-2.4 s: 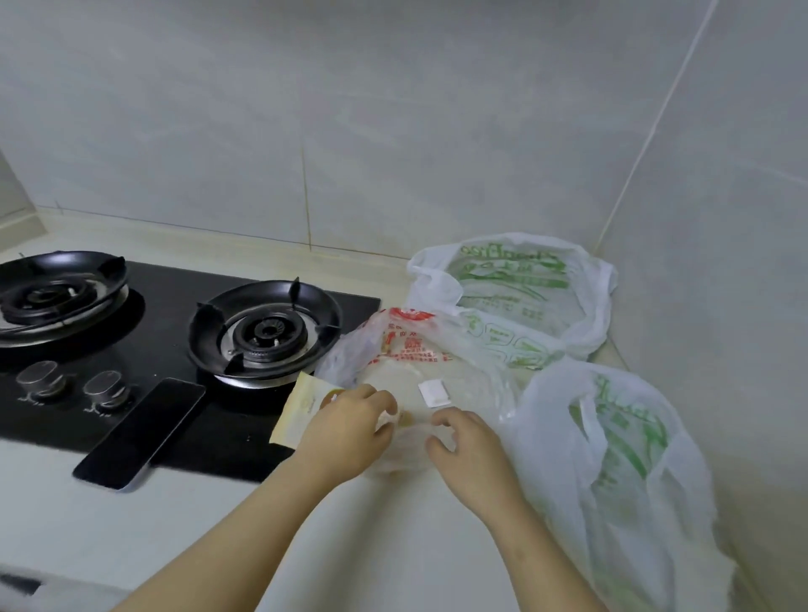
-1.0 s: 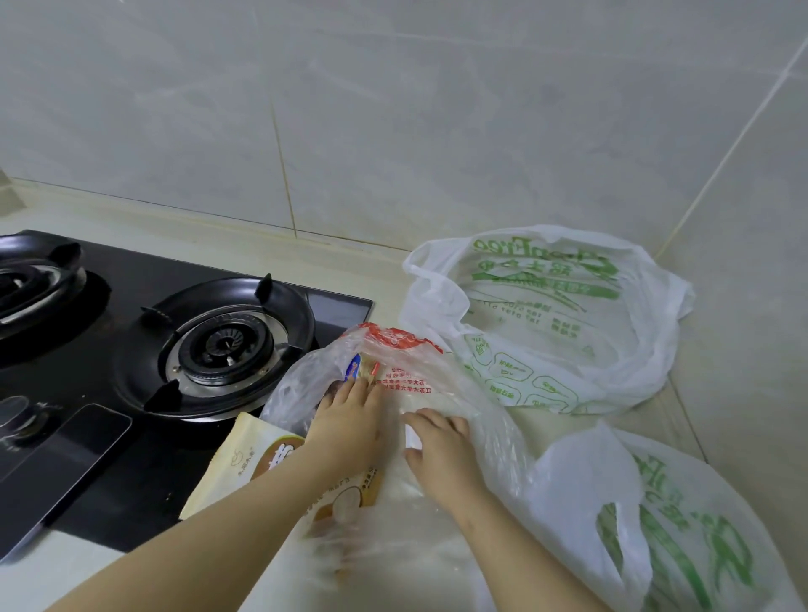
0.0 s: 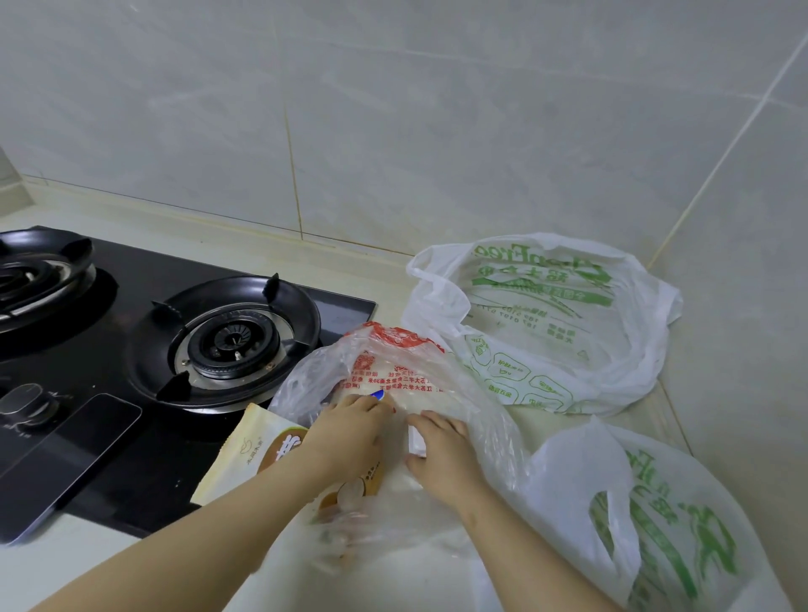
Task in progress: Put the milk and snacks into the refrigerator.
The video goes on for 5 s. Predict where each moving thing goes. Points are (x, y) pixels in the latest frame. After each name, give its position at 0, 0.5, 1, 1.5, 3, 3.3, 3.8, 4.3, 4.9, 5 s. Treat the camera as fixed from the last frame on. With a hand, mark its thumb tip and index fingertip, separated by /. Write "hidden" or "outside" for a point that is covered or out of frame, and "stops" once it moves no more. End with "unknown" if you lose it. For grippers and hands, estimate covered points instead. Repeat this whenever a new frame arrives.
small blue and gold butter packet: (376, 397) (380, 422) (374, 426) (369, 430) (212, 449) outside hidden hidden hidden hidden
small blue and gold butter packet: (417, 440) (414, 439) (404, 440) (410, 455) (265, 444) outside hidden hidden hidden hidden
left hand: (378, 426)/(393, 390) (381, 422)/(387, 409) (386, 430)/(383, 380) (369, 441)/(376, 403) (197, 445)/(189, 439) outside unknown
right hand: (407, 440)/(403, 400) (403, 471)/(407, 454) (416, 419)/(410, 410) (405, 448)/(423, 439) (272, 446)/(262, 425) outside unknown

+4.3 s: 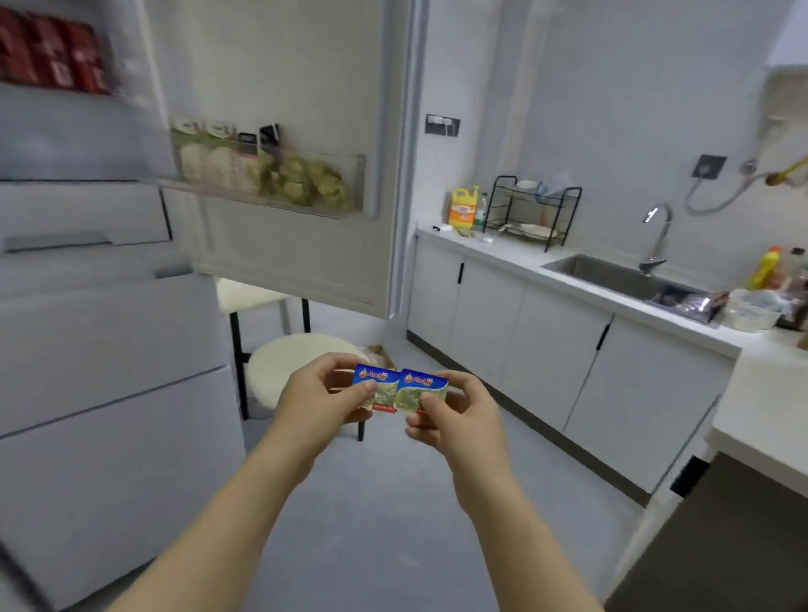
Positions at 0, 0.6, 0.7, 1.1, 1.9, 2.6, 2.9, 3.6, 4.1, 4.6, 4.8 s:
small blue and gold butter packet: (376, 387) (134, 219) (119, 191) (128, 100) (203, 153) (209, 178) (213, 182) (213, 185) (210, 184) stops
small blue and gold butter packet: (420, 391) (179, 224) (162, 194) (173, 103) (225, 158) (239, 187) (240, 190) (241, 191) (237, 190) stops
left hand: (374, 378)/(371, 363) (141, 215)/(131, 202) (130, 188)/(118, 174) (141, 100)/(130, 86) (212, 149)/(210, 144) (204, 172)/(222, 174) (216, 169)/(224, 173) (233, 155)/(232, 179) (232, 156)/(228, 182) (229, 155)/(228, 175) (224, 135)/(227, 148)
right hand: (423, 396)/(424, 375) (193, 230)/(188, 211) (179, 202)/(173, 183) (194, 109)/(186, 90) (241, 155)/(232, 150) (250, 174)/(256, 181) (246, 175)/(258, 189) (247, 169)/(255, 185) (239, 171)/(246, 184) (235, 162)/(240, 175) (229, 139)/(231, 146)

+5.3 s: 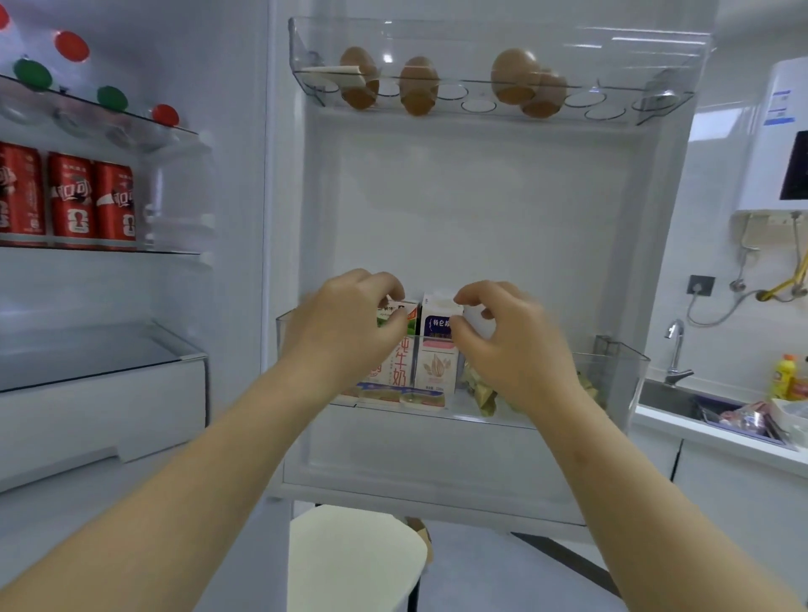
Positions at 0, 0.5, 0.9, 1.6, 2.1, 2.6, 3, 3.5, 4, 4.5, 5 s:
cream and brown shredded coconut pouch: hidden hidden hidden hidden hidden hidden hidden hidden hidden outside (783, 455)
left hand: (403, 297)/(403, 287) (630, 445)/(623, 415) outside unknown
right hand: (453, 312)/(451, 292) (672, 471)/(675, 439) outside unknown

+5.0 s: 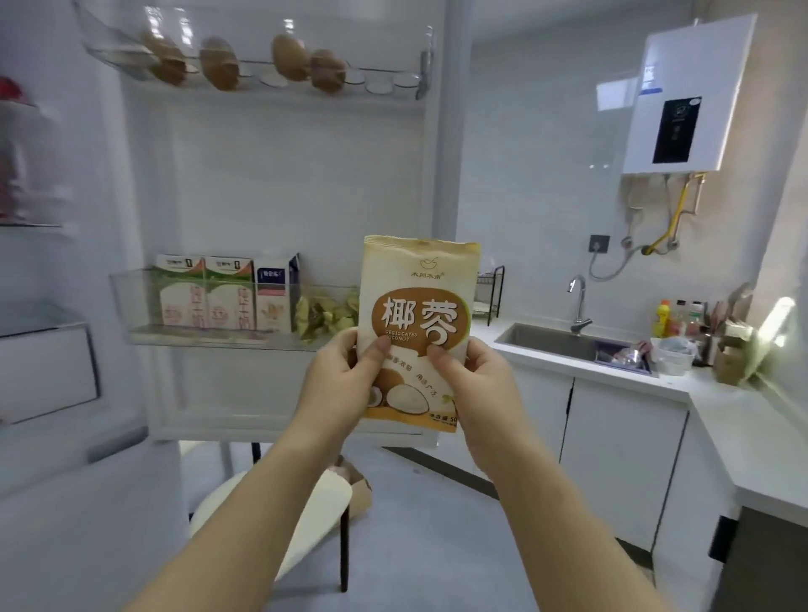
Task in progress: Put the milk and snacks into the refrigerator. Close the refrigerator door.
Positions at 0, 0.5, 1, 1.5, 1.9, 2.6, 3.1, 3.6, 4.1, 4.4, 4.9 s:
cream and brown shredded coconut pouch: (415, 332) (304, 189) (253, 222) (244, 261) (244, 274) (243, 271) (243, 271) (243, 271) (243, 271) (243, 271) hidden
white refrigerator door: (284, 189) (284, 189) (284, 189) (284, 189) (284, 189) (284, 189) (284, 189) (335, 192) (367, 208) (368, 215) (273, 214)
left hand: (384, 328)/(390, 334) (277, 191)/(285, 204) (228, 222)/(232, 235) (227, 251)/(227, 259) (214, 258)/(208, 250) (229, 261)/(226, 253) (290, 286)/(294, 278) (387, 300)/(396, 283) (399, 304)/(367, 307) (343, 319)/(319, 300) (311, 293)/(219, 242)
right hand: (427, 343)/(424, 337) (320, 206)/(318, 204) (262, 233)/(266, 229) (261, 273)/(264, 272) (265, 270)/(270, 273) (282, 252)/(286, 260) (338, 280)/(341, 282) (412, 292)/(409, 280) (443, 303)/(442, 286) (441, 299)/(451, 278) (333, 334)/(326, 307)

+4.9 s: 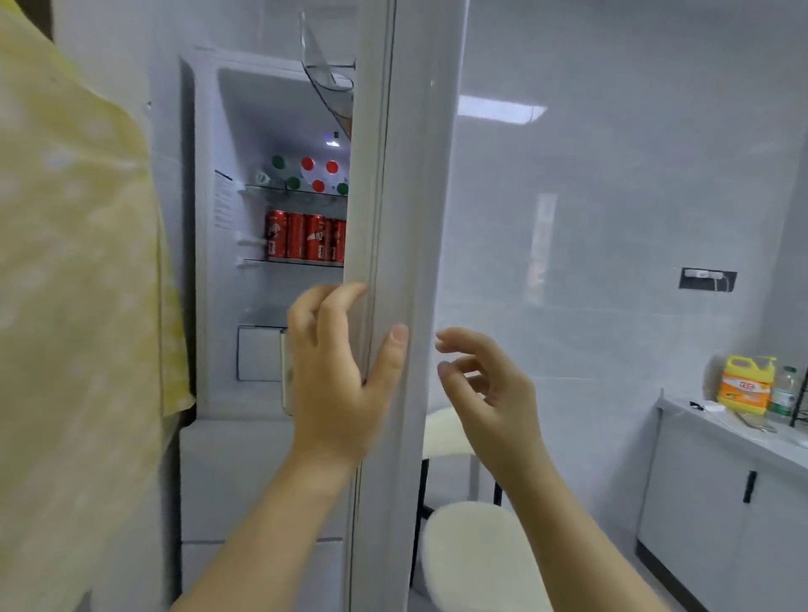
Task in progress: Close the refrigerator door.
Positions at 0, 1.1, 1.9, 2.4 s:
white refrigerator door: (398, 265) (291, 233) (318, 217) (322, 220)
left hand: (398, 323)/(367, 282) (150, 288)/(130, 262) (207, 314)/(203, 282) (214, 313)/(208, 282)
right hand: (443, 366)/(433, 340) (209, 318)/(203, 298) (228, 328)/(235, 306) (238, 319)/(244, 302)

